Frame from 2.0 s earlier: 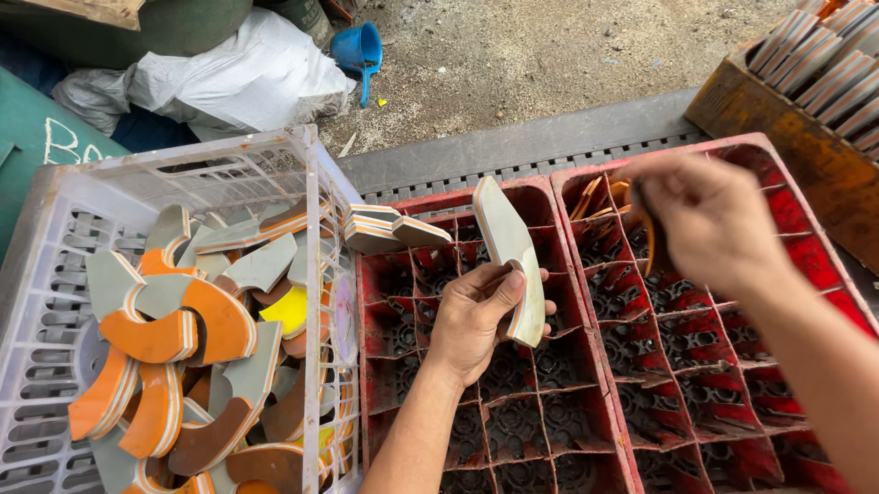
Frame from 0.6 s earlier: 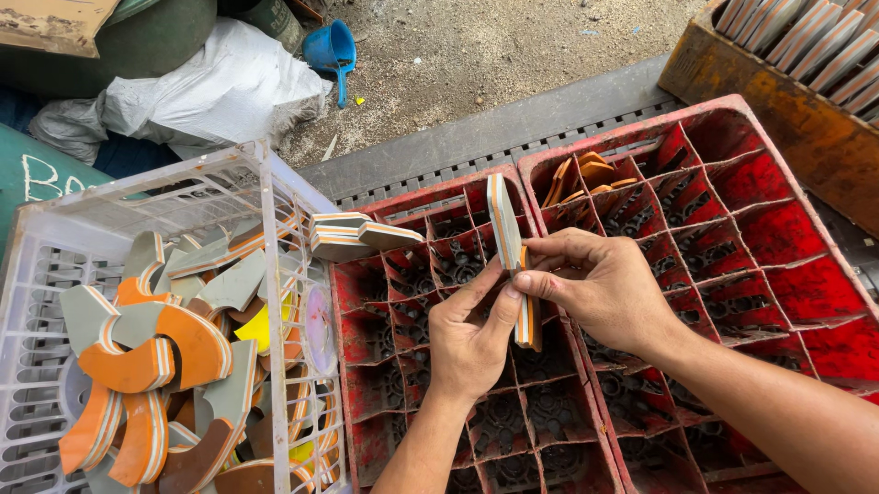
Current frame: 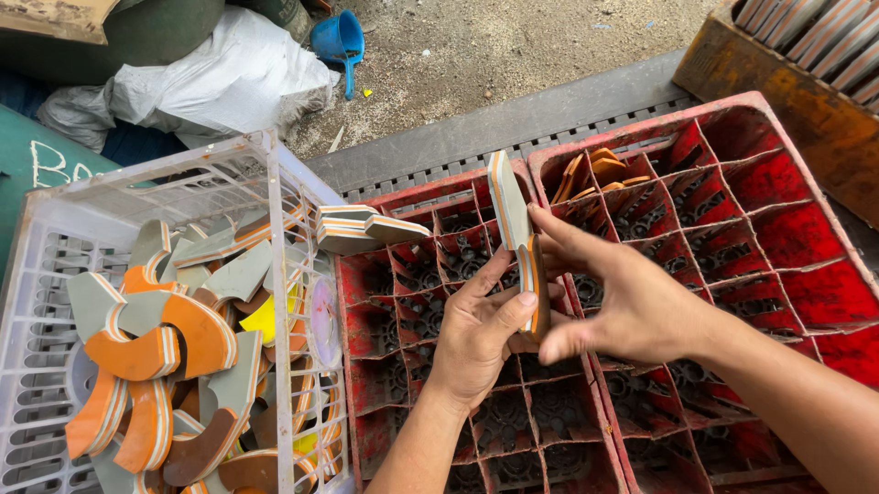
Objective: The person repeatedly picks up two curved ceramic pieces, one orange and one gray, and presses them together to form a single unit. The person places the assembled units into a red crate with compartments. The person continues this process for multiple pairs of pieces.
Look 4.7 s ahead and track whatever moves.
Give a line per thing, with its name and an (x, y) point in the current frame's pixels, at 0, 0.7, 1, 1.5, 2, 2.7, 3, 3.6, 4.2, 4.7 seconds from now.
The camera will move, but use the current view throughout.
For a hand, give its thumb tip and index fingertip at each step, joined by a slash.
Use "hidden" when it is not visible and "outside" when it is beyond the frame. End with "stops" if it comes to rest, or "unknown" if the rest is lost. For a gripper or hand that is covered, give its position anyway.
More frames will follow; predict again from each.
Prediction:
gray layered knife-shaped piece: (516, 236) (514, 240) (515, 242) (515, 247) (535, 257) (540, 239) (559, 257) (563, 246) (544, 244) (549, 241)
curved brown piece: (541, 288) (543, 289) (542, 291) (542, 294) (550, 296) (555, 299) (559, 324) (550, 304) (552, 287) (559, 288)
left hand: (529, 295)/(523, 237) (531, 300)/(537, 249) (529, 298)/(536, 250) (530, 300)/(535, 255) (545, 314)/(541, 249) (550, 320)/(551, 296) (549, 345)/(568, 328) (574, 354)/(547, 298) (544, 313)/(530, 295) (556, 309)/(532, 327)
right hand: (544, 363)/(530, 199) (532, 357)/(532, 214) (535, 359)/(530, 213) (532, 362)/(533, 220) (541, 293)/(523, 275) (563, 276)/(578, 281) (576, 299)/(560, 288) (559, 281)/(585, 289) (563, 277)/(553, 233) (563, 259)/(548, 246)

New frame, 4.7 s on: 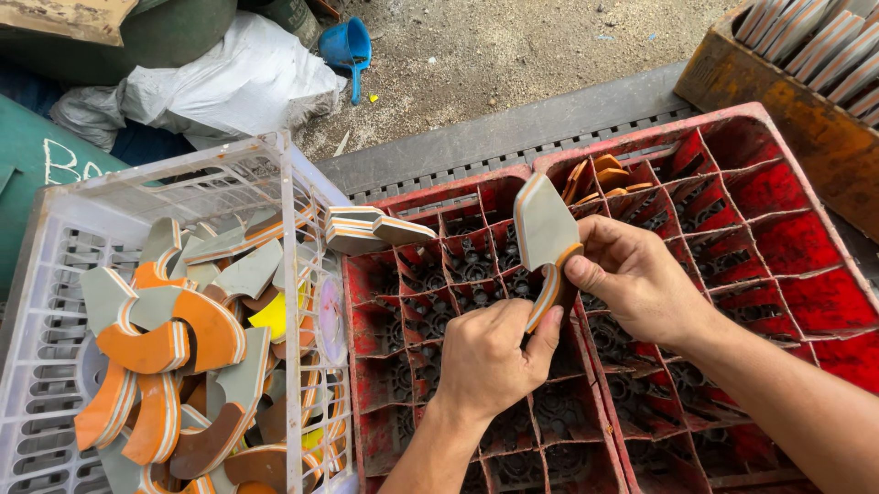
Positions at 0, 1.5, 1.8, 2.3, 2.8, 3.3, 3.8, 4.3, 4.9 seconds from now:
gray layered knife-shaped piece: (551, 244) (827, 116) (799, 127) (779, 129) (784, 134) (671, 215) (652, 233) (656, 239) (630, 239)
curved brown piece: (560, 290) hidden hidden hidden hidden hidden hidden hidden (633, 296)
curved brown piece: hidden hidden hidden hidden (678, 147) (657, 238) (611, 261) (612, 270) (610, 282)
left hand: (557, 310)/(533, 328) (636, 172)/(629, 166) (644, 171)/(637, 164) (637, 176)/(633, 170) (657, 103)/(637, 107) (658, 268)/(653, 206) (622, 293)/(598, 274) (626, 304)/(605, 285) (616, 298)/(609, 284)
right hand: (563, 262)/(550, 249) (789, 135)/(777, 111) (770, 142)/(757, 122) (759, 143)/(743, 124) (744, 157)/(743, 129) (650, 243)/(635, 214) (628, 261)/(604, 237) (631, 266)/(603, 238) (613, 267)/(598, 247)

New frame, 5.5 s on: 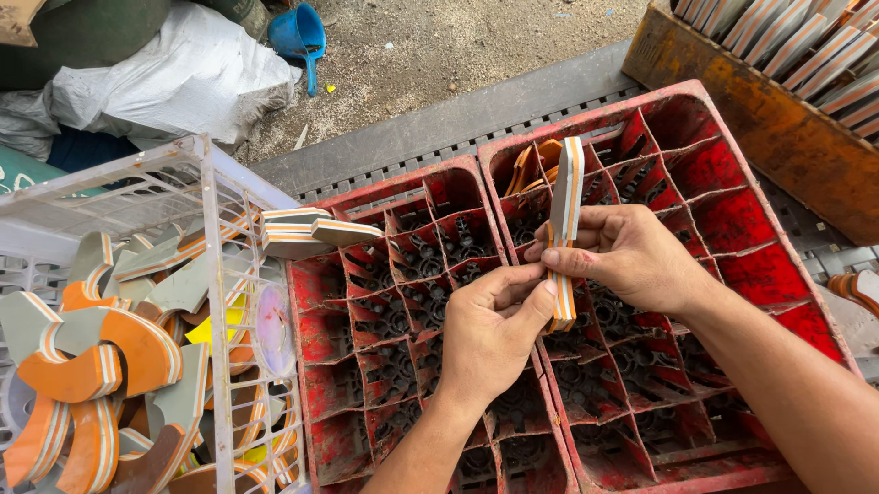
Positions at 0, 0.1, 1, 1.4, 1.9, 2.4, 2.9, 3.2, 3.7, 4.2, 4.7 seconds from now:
gray layered knife-shaped piece: (564, 231) (565, 230) (562, 234) (567, 230) (571, 219) (543, 218) (584, 231) (575, 260) (573, 259) (579, 290) (552, 304)
curved brown piece: (573, 290) (572, 289) (571, 293) (572, 288) (559, 278) (547, 268) (589, 282) (587, 296) (584, 322) (582, 348) (561, 350)
curved brown piece: (552, 274) (552, 276) (549, 279) (551, 275) (554, 260) (521, 271) (561, 284) (556, 291) (552, 289) (562, 322) (558, 321)
left hand: (552, 285)/(554, 272) (552, 286)/(555, 272) (550, 286)/(552, 271) (556, 287)/(552, 273) (569, 287)/(554, 263) (535, 293)/(522, 262) (590, 333)/(559, 291) (590, 316)/(594, 304) (579, 307)/(592, 302) (541, 285)/(583, 332) (538, 299)/(567, 324)
right hand: (552, 256)/(540, 241) (550, 257)/(539, 242) (551, 255)/(539, 246) (552, 254)/(540, 243) (555, 245)/(551, 230) (558, 244)/(540, 229) (594, 246)/(559, 234) (584, 290)/(540, 244) (547, 281)/(539, 261) (603, 199)/(551, 279) (588, 208)/(536, 292)

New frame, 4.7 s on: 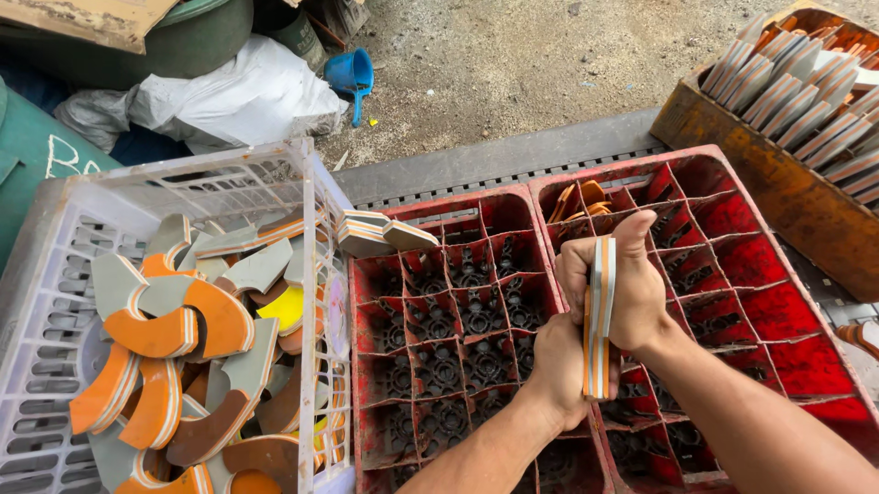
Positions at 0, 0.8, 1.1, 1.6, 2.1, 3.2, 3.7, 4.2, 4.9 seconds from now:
gray layered knife-shaped piece: (600, 313) (256, 205) (245, 236) stops
curved brown piece: (586, 342) (228, 273) (277, 213) stops
gray layered knife-shaped piece: (409, 236) (409, 236) (409, 236) (409, 236) (399, 243) (510, 239) (507, 242) (527, 250) (525, 253)
left hand: (579, 314)/(606, 337) (144, 304)/(188, 299) (290, 342)/(193, 295) (488, 286)/(480, 298) (499, 302)/(483, 315) (484, 272)/(510, 259) (504, 272)/(509, 252) (519, 281)/(521, 261) (519, 281)/(522, 264)
right hand: (655, 224)/(590, 299) (651, 229)/(646, 265) (629, 262)/(636, 293) (601, 209)/(610, 205) (414, 235)/(410, 222) (506, 199)/(487, 201) (603, 193)/(599, 181) (603, 192)/(591, 188) (607, 201)/(581, 197)

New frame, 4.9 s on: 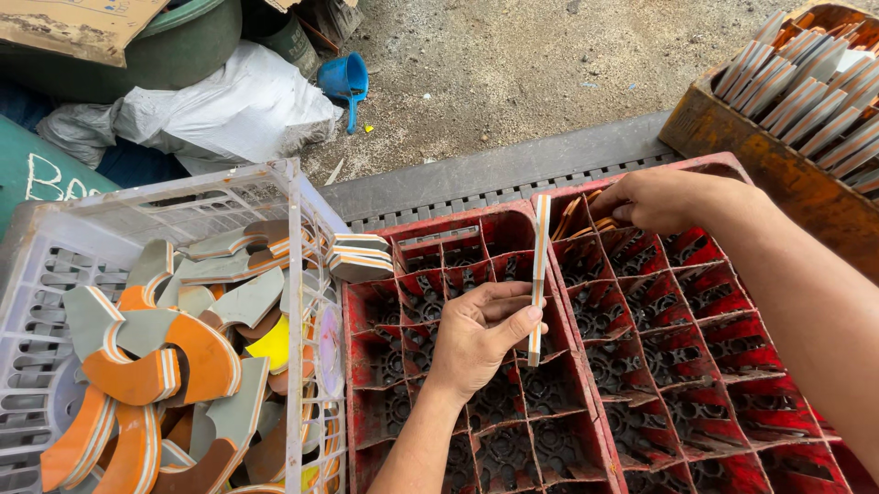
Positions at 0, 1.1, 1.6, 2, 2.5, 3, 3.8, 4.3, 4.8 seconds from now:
gray layered knife-shaped piece: (538, 276) (520, 261) (529, 275) (607, 275) (632, 265) (585, 280) (582, 281) (580, 290) (558, 278)
curved orange piece: hidden (635, 214) (567, 300) (540, 320) (533, 301) (549, 295) (554, 303) (552, 305) (562, 318)
left hand: (534, 311)/(536, 289) (517, 297)/(521, 275) (523, 306)/(532, 285) (505, 296)/(510, 301) (547, 319)/(532, 306) (561, 320)/(550, 305) (564, 326)/(555, 313) (561, 329)/(557, 322) (552, 333)/(549, 304)
right hand: (622, 215)/(593, 209) (636, 174)/(624, 162) (564, 290)/(558, 278) (588, 298)/(561, 284) (603, 289)/(576, 266) (563, 304)/(557, 292) (563, 305)/(552, 287) (562, 312)/(549, 298) (567, 290)/(561, 274)

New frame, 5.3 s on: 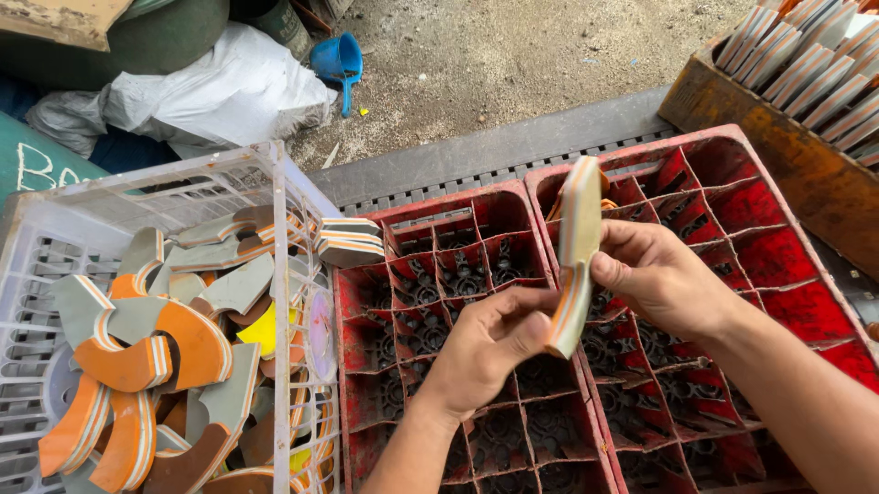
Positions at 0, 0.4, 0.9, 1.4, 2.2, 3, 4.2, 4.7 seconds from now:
gray layered knife-shaped piece: (577, 254) (573, 263) (566, 269) (553, 303) (509, 252) (505, 263) stops
curved orange piece: (559, 313) (549, 296) (546, 303) (535, 349) (512, 295) (512, 312) stops
left hand: (551, 316)/(566, 303) (563, 322)/(566, 305) (562, 319)/(567, 318) (549, 342)/(570, 323) (519, 286)/(536, 277) (522, 299)/(546, 282) (536, 306)/(553, 289) (534, 307)/(552, 293)
right hand: (590, 259)/(567, 256) (566, 297)/(542, 261) (549, 294)/(539, 272) (555, 319)/(539, 302) (600, 183)/(597, 170) (544, 262)/(543, 256) (541, 364)/(529, 237) (538, 373)/(535, 251)

